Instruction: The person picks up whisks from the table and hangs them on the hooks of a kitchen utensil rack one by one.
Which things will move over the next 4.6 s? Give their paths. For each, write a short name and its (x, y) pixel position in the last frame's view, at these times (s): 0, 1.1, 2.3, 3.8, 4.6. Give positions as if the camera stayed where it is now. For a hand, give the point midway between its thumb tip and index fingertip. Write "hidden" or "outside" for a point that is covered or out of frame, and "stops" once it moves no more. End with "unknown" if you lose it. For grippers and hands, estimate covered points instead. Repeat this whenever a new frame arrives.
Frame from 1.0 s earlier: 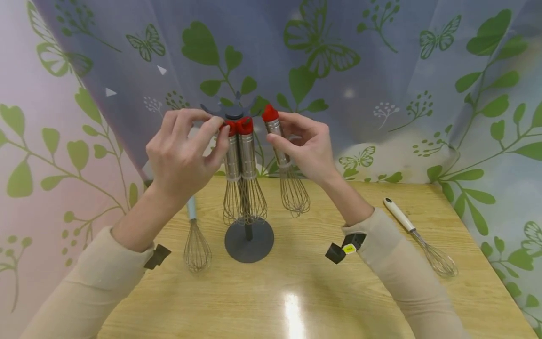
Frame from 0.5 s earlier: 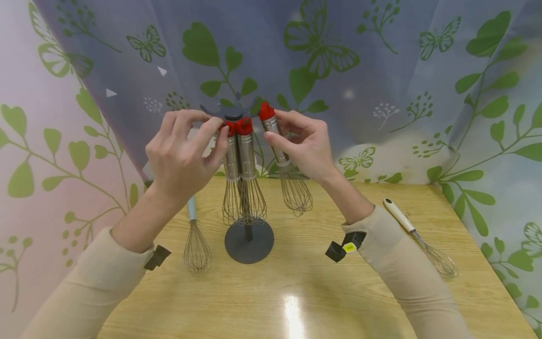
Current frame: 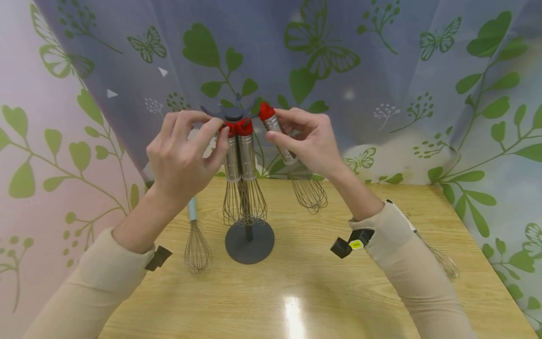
steel whisk with red cap: (290, 158) (291, 163) (278, 162) (264, 162) (261, 163)
right hand: (271, 128) (266, 134) (262, 137) (257, 138) (257, 139)

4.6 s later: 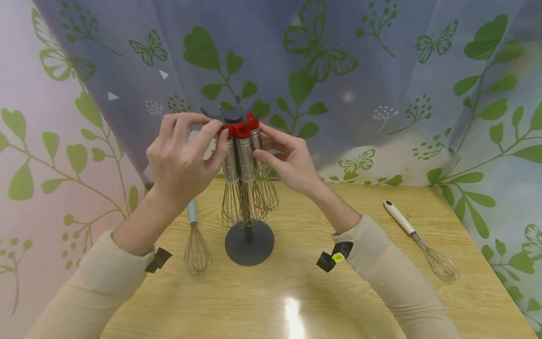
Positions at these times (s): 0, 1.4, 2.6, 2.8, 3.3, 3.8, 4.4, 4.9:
steel whisk with red cap: (260, 164) (261, 165) (261, 164) (261, 164) (265, 167) (265, 168) (269, 171) (271, 173)
dark gray utensil rack: (246, 197) hidden (245, 197) (246, 197) (248, 198) (250, 198) (254, 199) (257, 200)
right hand: (257, 140) (261, 127) (260, 121) (261, 121) (265, 122) (266, 124) (271, 127) (273, 130)

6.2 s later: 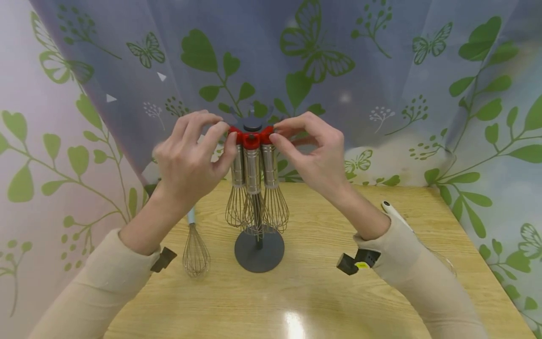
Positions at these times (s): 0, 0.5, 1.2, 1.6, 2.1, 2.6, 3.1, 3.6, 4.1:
right hand: (275, 136) (288, 144) (311, 161) (317, 169) (327, 175) (338, 183) (350, 190) (362, 189) (375, 187)

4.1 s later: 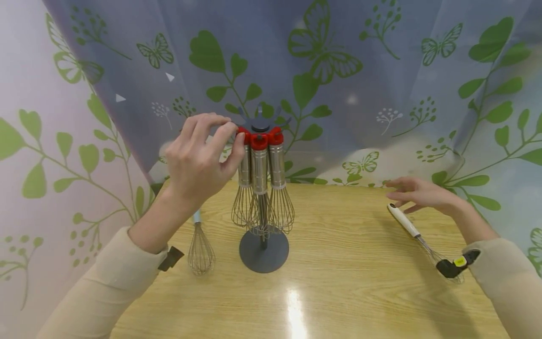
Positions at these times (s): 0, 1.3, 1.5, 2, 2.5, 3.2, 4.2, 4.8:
right hand: (381, 189) (398, 201) (399, 203) (401, 209) (396, 211) (394, 214) (396, 213) (394, 206)

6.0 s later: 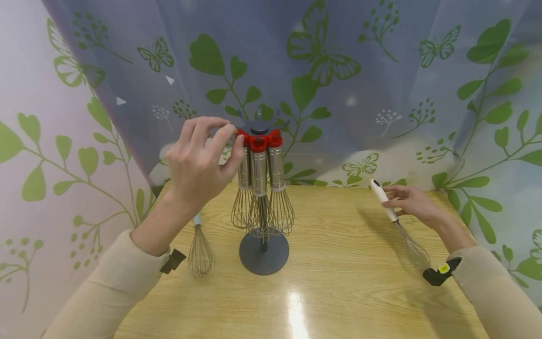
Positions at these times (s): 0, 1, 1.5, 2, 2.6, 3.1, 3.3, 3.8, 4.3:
white-handled whisk: (397, 223) (376, 218) (367, 216) (352, 213) (336, 207) (325, 205) (323, 202) (316, 198) (312, 194)
right hand: (376, 194) (362, 187) (356, 184) (344, 182) (329, 178) (320, 176) (318, 173) (313, 169) (310, 166)

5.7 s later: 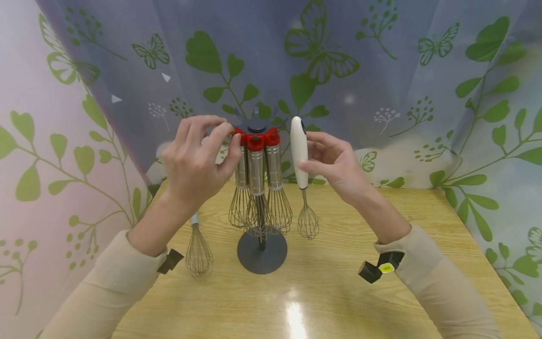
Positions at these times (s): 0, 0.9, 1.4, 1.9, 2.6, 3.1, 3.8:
white-handled whisk: (302, 184) (301, 179) (300, 179) (301, 179) (299, 180) (295, 176) (290, 171)
right hand: (301, 153) (298, 149) (296, 150) (295, 150) (291, 153) (289, 153) (286, 151)

